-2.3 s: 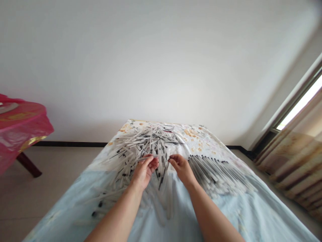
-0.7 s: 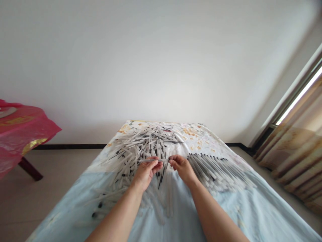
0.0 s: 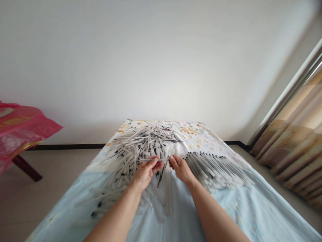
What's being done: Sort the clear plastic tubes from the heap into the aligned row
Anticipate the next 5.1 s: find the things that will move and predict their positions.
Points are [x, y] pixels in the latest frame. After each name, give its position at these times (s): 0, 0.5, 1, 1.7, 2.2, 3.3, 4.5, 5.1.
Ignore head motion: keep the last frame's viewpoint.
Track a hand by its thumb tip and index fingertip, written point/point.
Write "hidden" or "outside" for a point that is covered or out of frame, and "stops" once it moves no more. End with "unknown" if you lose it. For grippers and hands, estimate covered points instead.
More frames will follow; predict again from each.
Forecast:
clear plastic pen tube: [154, 160] [154, 160] [155, 160] [145, 156] [144, 152] [145, 158] [161, 159] [168, 161]
small black pen tip: hidden hidden hidden hidden [156, 169] [160, 165] [178, 151] [178, 155]
left hand: [157, 160]/[159, 158] [158, 161]/[159, 158] [157, 160]/[159, 158] [145, 149]/[147, 153] [145, 153]/[147, 154] [146, 154]/[147, 155] [161, 163]/[162, 158] [164, 166]/[168, 162]
right hand: [171, 158]/[170, 165] [171, 158]/[169, 162] [170, 158]/[170, 163] [161, 169]/[159, 166] [156, 172]/[156, 171] [162, 167]/[159, 165] [179, 154]/[176, 152] [180, 155]/[177, 156]

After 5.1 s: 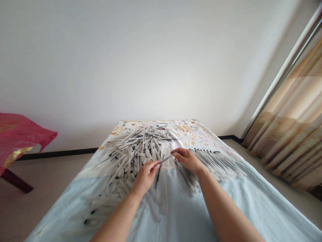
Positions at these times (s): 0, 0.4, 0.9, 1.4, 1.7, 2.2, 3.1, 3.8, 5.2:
clear plastic pen tube: [163, 161] [163, 163] [163, 162] [163, 162] [164, 161] [193, 147] hidden hidden hidden
left hand: [159, 166]/[163, 162] [161, 168]/[164, 164] [159, 166]/[162, 163] [160, 165]/[162, 163] [160, 166]/[162, 162] [159, 165]/[158, 155] [158, 179]/[157, 180] [150, 165]/[149, 163] [151, 163]/[151, 161]
right hand: [174, 154]/[171, 155] [174, 156]/[171, 158] [172, 156]/[170, 158] [172, 155]/[169, 155] [172, 160]/[169, 155] [199, 152]/[197, 151] [193, 153]/[191, 151] [164, 157]/[165, 156] [174, 169]/[169, 169]

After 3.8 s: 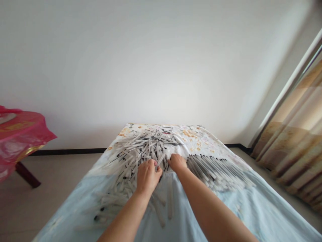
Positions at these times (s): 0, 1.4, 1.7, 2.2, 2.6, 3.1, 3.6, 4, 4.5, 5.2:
clear plastic pen tube: [158, 165] [157, 162] [157, 162] [156, 161] [156, 162] [156, 162] [155, 161] [154, 160] [163, 160] [162, 159]
thin black pen refill: hidden hidden hidden hidden hidden hidden [164, 168] [173, 165] [177, 153] [166, 157]
left hand: [157, 167]/[156, 165] [159, 165]/[159, 163] [159, 165]/[159, 163] [157, 164]/[158, 162] [158, 165]/[158, 162] [158, 165]/[159, 163] [157, 164]/[158, 161] [157, 165]/[159, 161] [157, 167]/[162, 162] [158, 166]/[162, 160]
right hand: [170, 160]/[171, 160] [180, 173]/[175, 173] [179, 171]/[173, 169] [167, 162]/[168, 163] [167, 165]/[169, 162] [167, 166]/[170, 163] [162, 169]/[163, 170] [173, 162]/[172, 166] [184, 149]/[183, 148] [187, 149]/[181, 145]

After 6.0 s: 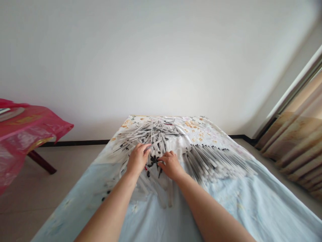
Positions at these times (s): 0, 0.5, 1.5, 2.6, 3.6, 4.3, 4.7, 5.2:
clear plastic pen tube: [147, 149] [153, 149] [161, 151] [162, 154] stops
left hand: [150, 150]/[152, 146] [151, 154]/[155, 149] [155, 156]/[160, 151] [156, 157]/[160, 155] stops
right hand: [159, 163]/[157, 161] [166, 154]/[162, 152] [171, 150]/[170, 149] [171, 154]/[170, 151] [172, 152]/[170, 152] [173, 151]/[172, 156] [174, 150]/[173, 156] [173, 150]/[173, 159]

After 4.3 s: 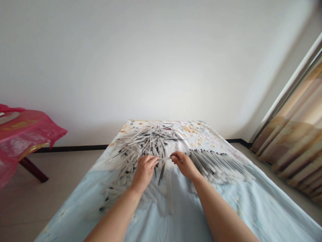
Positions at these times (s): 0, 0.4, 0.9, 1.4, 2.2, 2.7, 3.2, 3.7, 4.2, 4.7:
clear plastic pen tube: [162, 159] [162, 157] [161, 160] [160, 159] [160, 160] [149, 155] [143, 155] [141, 155] [142, 154] [145, 153]
small black pen tip: hidden hidden hidden hidden hidden hidden hidden [151, 171] [164, 158] [164, 155]
left hand: [157, 163]/[161, 159] [157, 162]/[160, 158] [157, 163]/[161, 159] [156, 162]/[159, 158] [157, 162]/[159, 159] [153, 158]/[153, 153] [144, 152]/[145, 151] [143, 152]/[143, 151] [144, 152]/[143, 151] [147, 152]/[147, 151]
right hand: [173, 156]/[172, 161] [174, 155]/[172, 161] [172, 155]/[173, 164] [172, 155]/[171, 162] [171, 156]/[171, 163] [172, 154]/[168, 158] [159, 170]/[156, 168] [153, 172]/[150, 170] [166, 160]/[164, 158] [165, 157]/[164, 155]

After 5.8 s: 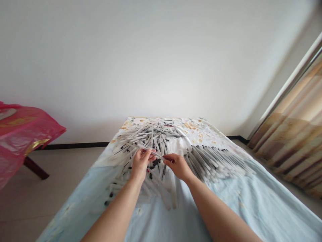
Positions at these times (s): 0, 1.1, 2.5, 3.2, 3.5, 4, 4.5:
clear plastic pen tube: [174, 191] [174, 191] [174, 191] [174, 191] [174, 191] [166, 164] [155, 155]
left hand: [151, 149]/[149, 151] [155, 151]/[155, 152] [164, 157]/[164, 154] [164, 156]/[164, 154] [165, 159]/[166, 157] [169, 165]/[169, 167] [158, 156]/[158, 152]
right hand: [165, 161]/[162, 158] [166, 159]/[162, 157] [208, 192]/[198, 164] [197, 189]/[189, 174] [188, 180]/[184, 171] [166, 167]/[169, 169] [167, 154]/[166, 155]

